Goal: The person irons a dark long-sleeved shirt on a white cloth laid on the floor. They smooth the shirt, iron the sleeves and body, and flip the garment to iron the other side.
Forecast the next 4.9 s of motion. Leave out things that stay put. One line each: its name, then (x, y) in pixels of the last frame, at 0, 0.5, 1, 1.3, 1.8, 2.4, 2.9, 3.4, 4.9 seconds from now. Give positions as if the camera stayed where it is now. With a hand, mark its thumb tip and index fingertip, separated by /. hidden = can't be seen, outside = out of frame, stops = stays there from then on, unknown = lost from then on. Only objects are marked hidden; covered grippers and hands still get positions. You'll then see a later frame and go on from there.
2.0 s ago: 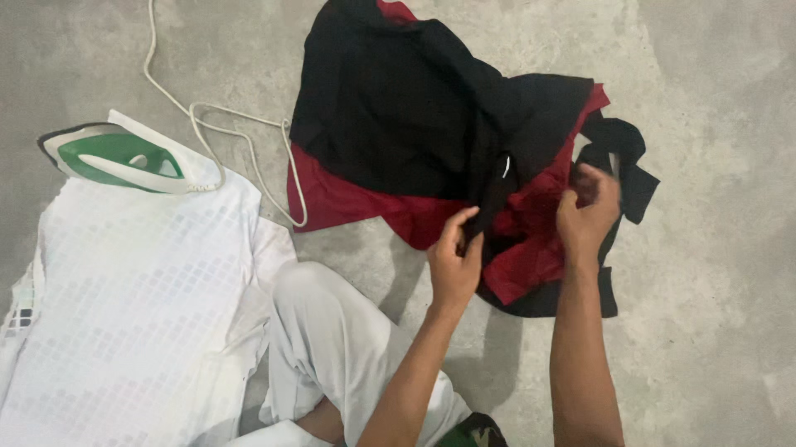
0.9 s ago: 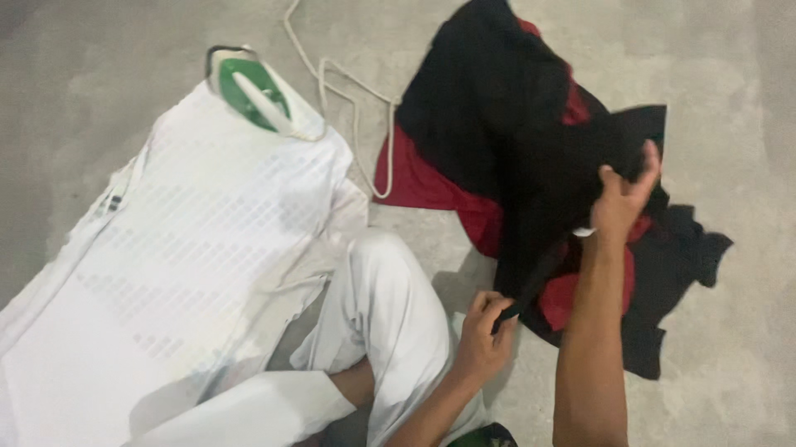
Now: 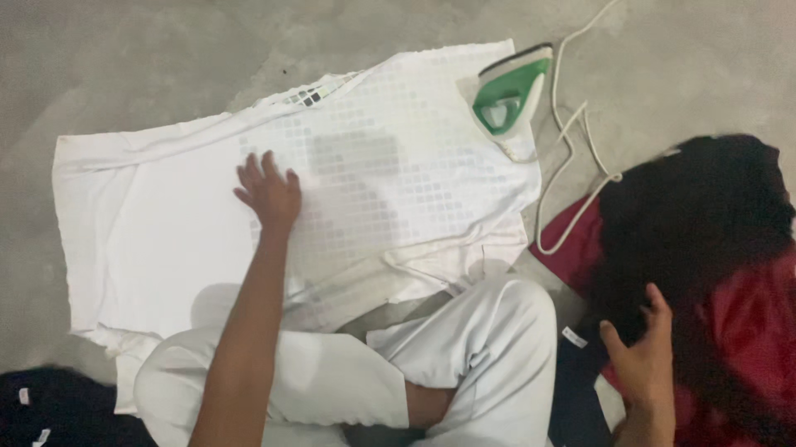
black long-sleeved shirt: (672, 242) (649, 201) (680, 215) (701, 223) (725, 229) (700, 246) (689, 246) (668, 251) (365, 269)
white patterned cloth: (298, 199) (285, 206) (296, 213) (300, 215) (301, 197) stops
left hand: (289, 174)/(268, 155) (222, 101)/(195, 86) (477, 210)/(484, 187) (534, 282)/(558, 201) (592, 275)/(689, 261) (629, 275)/(619, 251) (620, 247)/(639, 230) (627, 230)/(582, 231) (238, 323)/(208, 351)
right hand: (607, 324)/(651, 286) (580, 271)/(619, 242) (587, 279)/(620, 249) (599, 290)/(645, 258) (621, 315)/(713, 263) (618, 357)/(605, 358) (664, 345)/(656, 335) (697, 382)/(718, 366) (468, 216)/(438, 185)

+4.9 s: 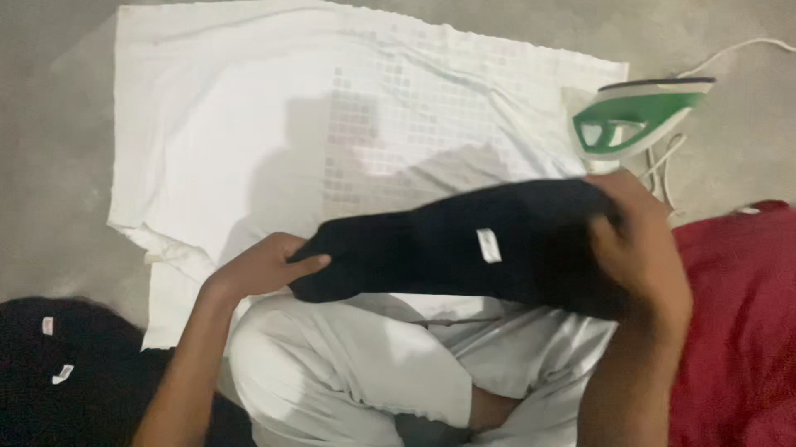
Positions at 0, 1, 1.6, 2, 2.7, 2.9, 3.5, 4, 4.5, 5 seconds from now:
black long-sleeved shirt: (466, 242) (275, 157) (303, 179) (326, 191) (341, 185) stops
white patterned cloth: (354, 137) (354, 137) (354, 137) (354, 137) (456, 92) (464, 82) (445, 72) (419, 72) (423, 71) (406, 63)
left hand: (330, 258)/(295, 277) (225, 288)/(221, 285) (152, 309)/(154, 304) (215, 229)/(201, 210) (244, 163)/(216, 139) (253, 190)/(232, 155) (274, 166)/(260, 140) (317, 65)/(268, 31) (316, 67)/(268, 27) (306, 145)/(302, 112)
right hand: (603, 223)/(582, 185) (434, 144)/(446, 143) (479, 161)/(484, 184) (483, 193)/(504, 181) (553, 258)/(572, 218) (543, 260)/(548, 222) (531, 189)/(550, 168) (506, 93)/(530, 63) (512, 91)/(533, 60) (519, 192)/(534, 152)

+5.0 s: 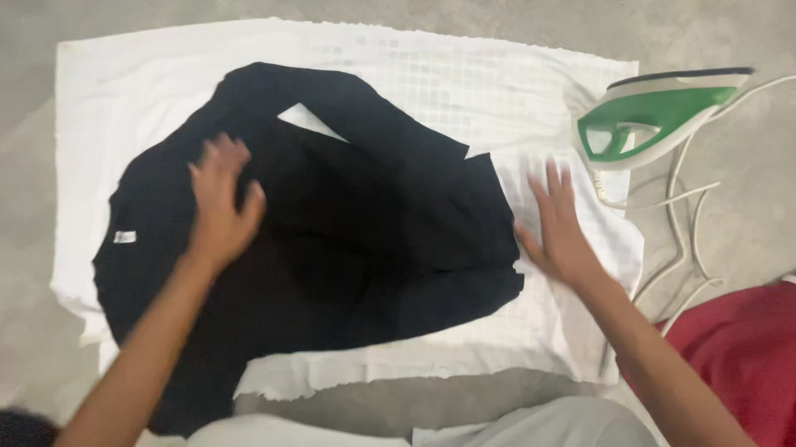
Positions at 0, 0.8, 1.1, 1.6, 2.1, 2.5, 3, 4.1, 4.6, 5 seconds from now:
black long-sleeved shirt: (305, 230) (301, 228) (284, 250) (327, 304) (314, 293) (311, 312) (313, 307) (330, 282) stops
green and white iron: (649, 119) (649, 119) (649, 119) (649, 119) (649, 119) (649, 119) (649, 119) (649, 119) (649, 119) (635, 84)
left hand: (256, 189)/(248, 152) (258, 329)/(258, 321) (219, 348)/(220, 340) (212, 232)/(203, 214) (145, 186)/(155, 176) (134, 191)/(144, 208) (125, 177)/(128, 186) (261, 233)/(218, 171) (219, 253)/(192, 219) (199, 286)/(167, 259)
right hand: (517, 225)/(532, 177) (498, 277)/(514, 278) (496, 275)/(505, 269) (495, 244)/(510, 223) (490, 111)/(491, 108) (528, 93)/(518, 116) (524, 56)/(522, 69) (432, 137)/(466, 89) (585, 175)/(633, 168) (616, 114)/(646, 104)

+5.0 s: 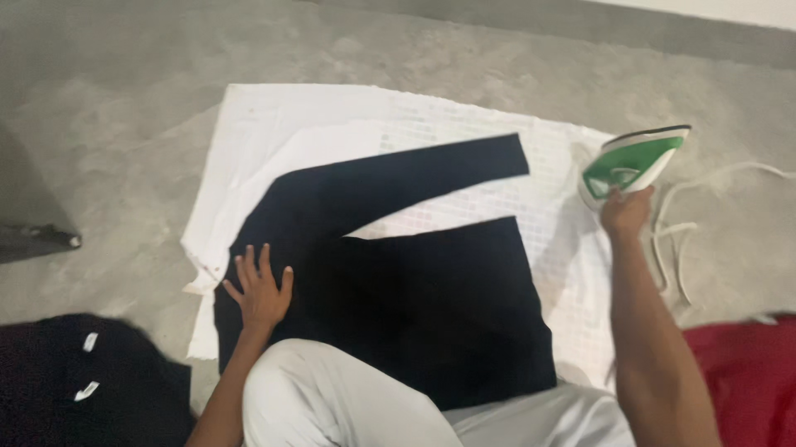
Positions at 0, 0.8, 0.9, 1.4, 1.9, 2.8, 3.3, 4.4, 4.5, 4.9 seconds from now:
green and white iron: (631, 165) (313, 194) (318, 186) (326, 186) (328, 200) (490, 156) (510, 151) (475, 163) (480, 159) (483, 148)
left hand: (290, 270)/(271, 246) (286, 280)/(263, 252) stops
right hand: (618, 187)/(639, 182) (315, 185)/(297, 167) (317, 174)/(305, 154) (326, 177)/(309, 159) (330, 197)/(312, 182) (477, 147)/(474, 143) (498, 145)/(490, 140) (461, 162)/(448, 158) (471, 160)/(459, 153) (472, 142)/(461, 134)

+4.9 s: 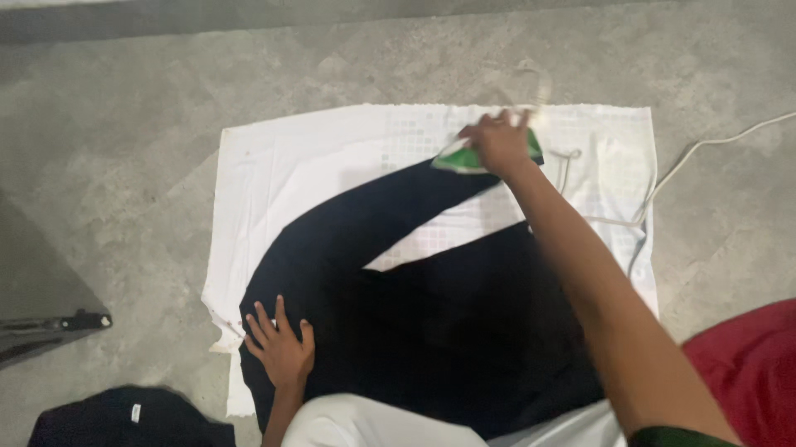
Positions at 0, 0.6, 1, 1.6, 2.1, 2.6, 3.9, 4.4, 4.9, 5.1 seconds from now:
black long-sleeved shirt: (413, 320) (413, 320) (413, 320) (413, 320) (413, 320) (413, 320) (415, 318) (407, 298) (392, 248) (391, 252)
green and white iron: (485, 151) (624, 174) (694, 245) (708, 236) (697, 203) (674, 185) (667, 190) stops
left hand: (304, 323)/(278, 299) (303, 325)/(278, 300) (300, 325)/(275, 300) (304, 321)/(280, 296) (300, 323)/(276, 298) (302, 321)/(278, 296) (282, 255)/(273, 249) (255, 240)/(250, 241) (245, 194)/(201, 179) (272, 300)/(241, 281)
right hand: (473, 146)/(460, 139) (621, 155)/(618, 144) (702, 220)/(704, 243) (712, 251)/(714, 239) (702, 222)/(690, 208) (669, 207)/(683, 190) (485, 197)/(483, 170) (544, 202)/(545, 200) (548, 168)/(565, 144) (531, 276)/(540, 266)

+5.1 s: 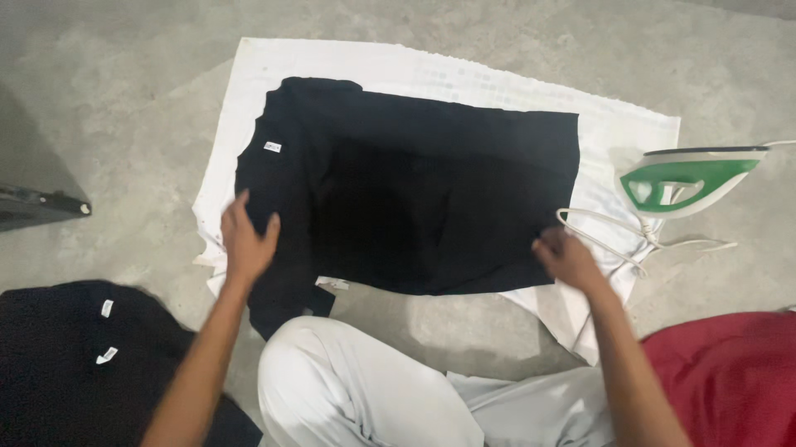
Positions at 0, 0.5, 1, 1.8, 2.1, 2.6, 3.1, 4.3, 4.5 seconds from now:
black long-sleeved shirt: (398, 196) (398, 196) (394, 203) (401, 247) (404, 247) (409, 238) (399, 242) (386, 244) (390, 243)
left hand: (275, 216)/(246, 190) (272, 282)/(242, 264) (280, 294)/(264, 280) (275, 258)/(272, 260) (326, 135)/(309, 111) (309, 72)/(304, 74) (290, 94)/(266, 70) (304, 244)/(280, 212) (309, 227)/(284, 218)
right hand: (532, 243)/(540, 237) (516, 318)/(565, 283) (553, 281)/(563, 277) (553, 283)/(560, 280) (544, 193)/(564, 171) (553, 193)/(566, 166) (565, 188)/(572, 181) (568, 226)/(580, 224) (525, 218)/(545, 197)

